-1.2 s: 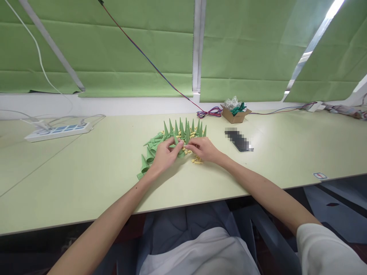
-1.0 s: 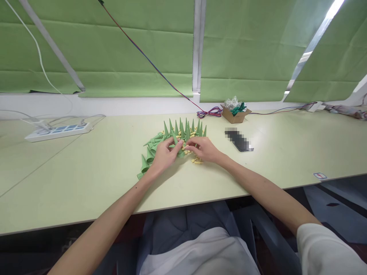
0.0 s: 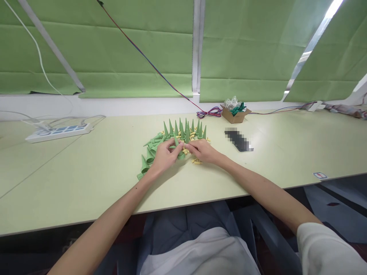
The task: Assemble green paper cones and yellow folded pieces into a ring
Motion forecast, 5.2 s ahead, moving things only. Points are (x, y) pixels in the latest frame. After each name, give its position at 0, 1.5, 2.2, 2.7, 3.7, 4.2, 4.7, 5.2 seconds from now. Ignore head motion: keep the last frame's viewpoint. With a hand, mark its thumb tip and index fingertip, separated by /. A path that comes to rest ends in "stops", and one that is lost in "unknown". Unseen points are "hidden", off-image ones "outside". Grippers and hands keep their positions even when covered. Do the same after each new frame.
right hand: (184, 145)/(195, 153) (186, 146)/(188, 150) (185, 145)/(192, 153) (185, 149)/(186, 151) (184, 145)/(193, 154) (185, 150)/(187, 152) (184, 149)/(187, 152) (184, 149)/(190, 155)

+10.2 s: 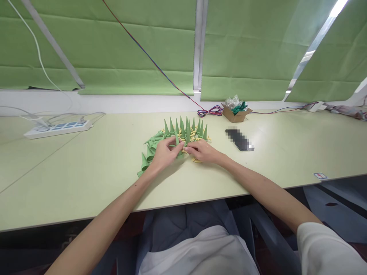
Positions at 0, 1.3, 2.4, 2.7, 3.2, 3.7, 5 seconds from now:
green paper cone: (179, 149) (180, 148) (182, 149) (184, 151) (184, 151) (185, 150) (206, 133)
left hand: (185, 143)/(183, 147) (186, 145)/(183, 149) (185, 140)/(182, 150) (185, 142)/(183, 152) (186, 144)/(182, 153) (190, 146)/(186, 154) (188, 145)/(187, 149)
right hand: (185, 149)/(193, 154) (186, 152)/(192, 154) (183, 155)/(193, 155) (182, 160)/(193, 157) (180, 161)/(191, 159) (187, 141)/(192, 148) (207, 118)/(207, 126)

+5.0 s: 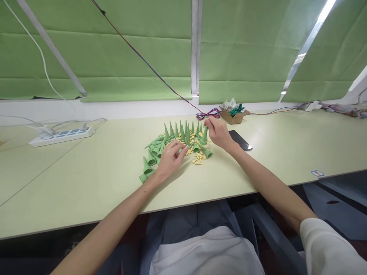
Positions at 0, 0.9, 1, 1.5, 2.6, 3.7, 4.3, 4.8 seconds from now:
green paper cone: (205, 136) (211, 142) stops
green paper cone: (196, 147) (196, 147) (196, 147) (196, 147) (194, 147) (187, 149) (182, 147) (182, 147)
left hand: (188, 148)/(188, 152) (190, 150)/(190, 156) (190, 151)/(190, 155) (189, 151)/(190, 148) (188, 152)/(190, 151) (190, 147)/(183, 146) (188, 145)/(180, 148) (186, 145)/(178, 149)
right hand: (206, 121)/(205, 129) (208, 131)/(209, 136) (207, 131)/(208, 135) (199, 137)/(198, 140) (197, 146)/(193, 145) (191, 147)/(191, 149) (192, 151)/(189, 152) (193, 152)/(188, 152)

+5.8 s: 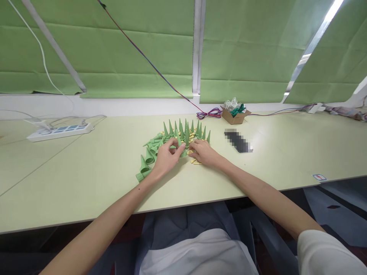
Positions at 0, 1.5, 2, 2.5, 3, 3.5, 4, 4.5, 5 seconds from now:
left hand: (186, 145)/(179, 149) (189, 154)/(183, 147) (186, 151)/(185, 151) (188, 152)/(188, 153) (187, 152)/(188, 154) (187, 152)/(188, 152) (181, 142)/(179, 142) (186, 153)/(183, 153) (186, 153)/(180, 156)
right hand: (190, 153)/(191, 152) (189, 146)/(189, 148) (190, 143)/(190, 146) (188, 146)/(189, 148) (188, 146)/(188, 149) (187, 147)/(188, 148) (190, 142)/(191, 146) stops

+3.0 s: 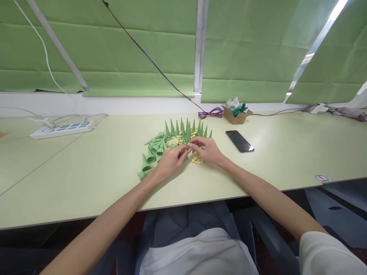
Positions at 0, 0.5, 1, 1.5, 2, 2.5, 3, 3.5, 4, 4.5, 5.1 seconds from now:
green paper cone: (186, 152) (185, 152) (184, 151) (184, 150) (184, 150) (184, 150) (185, 151) (185, 151) (185, 151) (186, 149) (187, 143)
left hand: (189, 151)/(189, 153) (188, 151)/(190, 151) (182, 141)/(181, 141) (187, 152)/(184, 152) (187, 152)/(181, 155) (187, 146)/(181, 152) (188, 145)/(181, 151) (188, 144)/(180, 151) (188, 143)/(180, 153) (188, 143)/(182, 152) (186, 139)/(184, 152)
right hand: (189, 145)/(190, 148) (189, 146)/(190, 147) (191, 141)/(193, 145) (191, 141)/(193, 145) (191, 142)/(192, 146) (190, 145)/(193, 149) (189, 148)/(192, 152) (188, 147)/(193, 152) (187, 148)/(194, 153) (187, 145)/(194, 150) (193, 137)/(196, 143)

